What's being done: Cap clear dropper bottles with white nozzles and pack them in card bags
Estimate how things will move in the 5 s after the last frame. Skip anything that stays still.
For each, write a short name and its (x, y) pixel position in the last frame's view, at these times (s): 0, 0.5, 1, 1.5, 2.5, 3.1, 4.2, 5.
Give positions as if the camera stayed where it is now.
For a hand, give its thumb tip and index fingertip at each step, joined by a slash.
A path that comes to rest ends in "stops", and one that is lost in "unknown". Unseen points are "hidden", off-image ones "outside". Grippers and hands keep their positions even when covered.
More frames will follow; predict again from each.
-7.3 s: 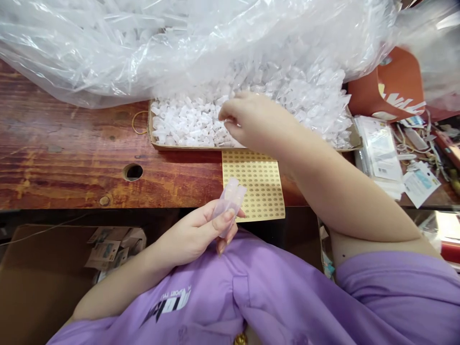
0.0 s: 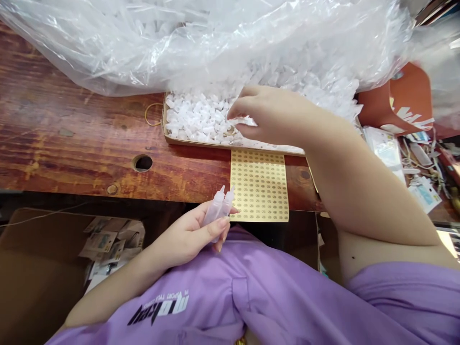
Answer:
pair of clear dropper bottles: (217, 214) (241, 233) (252, 239) (258, 242) (252, 234) (223, 208) (286, 239) (319, 240)
left hand: (232, 217)/(233, 217) (256, 246)/(248, 255) (270, 252)/(253, 269) (280, 256)/(254, 272) (277, 248)/(245, 263) (242, 211)/(239, 221) (307, 258)/(273, 264) (339, 264)/(307, 270)
right hand: (238, 130)/(233, 128) (265, 223)/(252, 226) (261, 224)/(271, 231) (268, 236)/(267, 232) (261, 236)/(260, 228) (261, 99)/(266, 89) (323, 251)/(302, 237) (350, 256)/(329, 248)

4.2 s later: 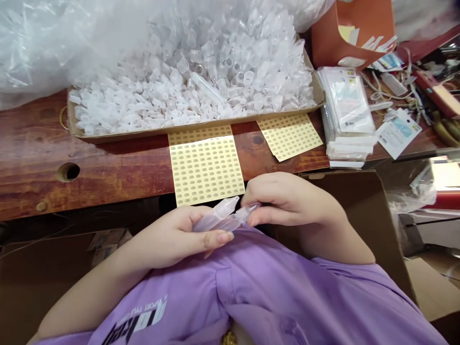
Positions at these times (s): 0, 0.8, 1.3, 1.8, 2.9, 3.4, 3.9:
pair of clear dropper bottles: (219, 218) (258, 210) (269, 162) (353, 164) (365, 150) (313, 180) (224, 214)
clear bag with printed card: (349, 102) (349, 102) (349, 102) (349, 102) (282, 139) (176, 130) (178, 138)
white adhesive backing strip: hidden hidden hidden hidden (293, 203) (226, 195) (201, 225)
left hand: (236, 233)/(211, 246) (277, 230)/(247, 243) (290, 160)/(291, 166) (374, 111)/(382, 102) (278, 171)/(314, 148) (192, 165)/(191, 137) (167, 172)/(189, 159)
right hand: (246, 222)/(243, 212) (284, 219)/(274, 215) (330, 178)/(303, 188) (335, 177)/(311, 178) (345, 167)/(314, 164) (271, 207)/(263, 204) (222, 238)/(225, 242)

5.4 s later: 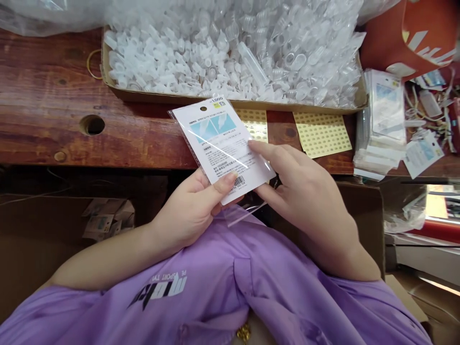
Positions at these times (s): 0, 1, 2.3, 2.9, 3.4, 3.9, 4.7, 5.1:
clear bag with printed card: (222, 149) (260, 162) (259, 154) (257, 152) (265, 152) (263, 155) (262, 158) (259, 160)
white adhesive backing strip: (241, 218) (256, 224) hidden (268, 222) (369, 150) (410, 29) hidden hidden
left hand: (238, 172)/(247, 152) (260, 193)/(268, 186) (264, 197)/(266, 192) (257, 193)/(264, 194) (255, 196)/(254, 196) (249, 196)/(252, 194) (255, 198)/(265, 197) (260, 208)/(269, 204)
right hand: (258, 171)/(250, 151) (274, 202)/(267, 179) (255, 221)/(247, 215) (275, 226)/(274, 229) (380, 147)/(399, 145) (420, 14)/(413, 28) (282, 228)/(272, 208) (263, 217)/(264, 214)

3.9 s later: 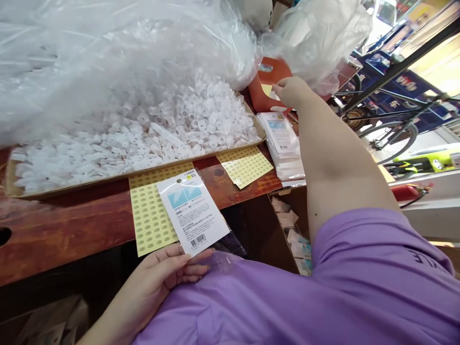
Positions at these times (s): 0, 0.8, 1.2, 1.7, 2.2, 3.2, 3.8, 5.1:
left hand: (196, 254)/(203, 248) (200, 255)/(211, 249) (205, 266)/(214, 257) (205, 265)/(213, 264) (204, 264)/(211, 275) (206, 252)/(211, 251) (216, 261)/(216, 262) (158, 337)/(194, 301)
right hand: (274, 85)/(275, 91) (227, 282)/(215, 262) (202, 280)/(209, 272) (197, 247)/(203, 251) (195, 245)/(203, 250) unknown

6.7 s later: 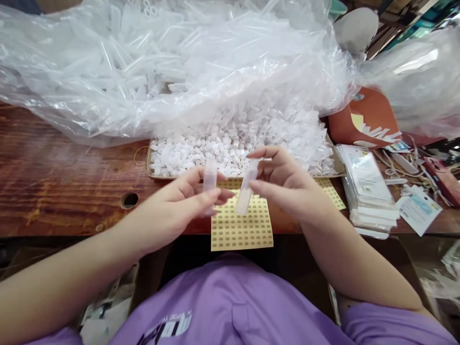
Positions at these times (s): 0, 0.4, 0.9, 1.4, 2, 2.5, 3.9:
clear dropper bottle: (210, 184) (190, 216) (171, 225) (194, 252) (192, 251) (178, 236) (185, 236)
clear dropper bottle: (247, 188) (202, 215) (181, 229) (201, 267) (198, 267) (191, 242) (196, 240)
white nozzle: hidden hidden (202, 156) (207, 237) (203, 236) (185, 215) (191, 214)
left hand: (225, 186)/(224, 180) (211, 227)/(214, 217) (187, 222)/(200, 231) (211, 251)/(210, 276) (206, 253)/(199, 283) (197, 238)/(203, 249) (203, 240)/(213, 242)
right hand: (249, 183)/(248, 160) (211, 175)/(206, 172) (203, 156)/(201, 152) (227, 221)/(204, 242) (209, 224)/(198, 228) (211, 154)/(208, 154) (237, 144)/(230, 136)

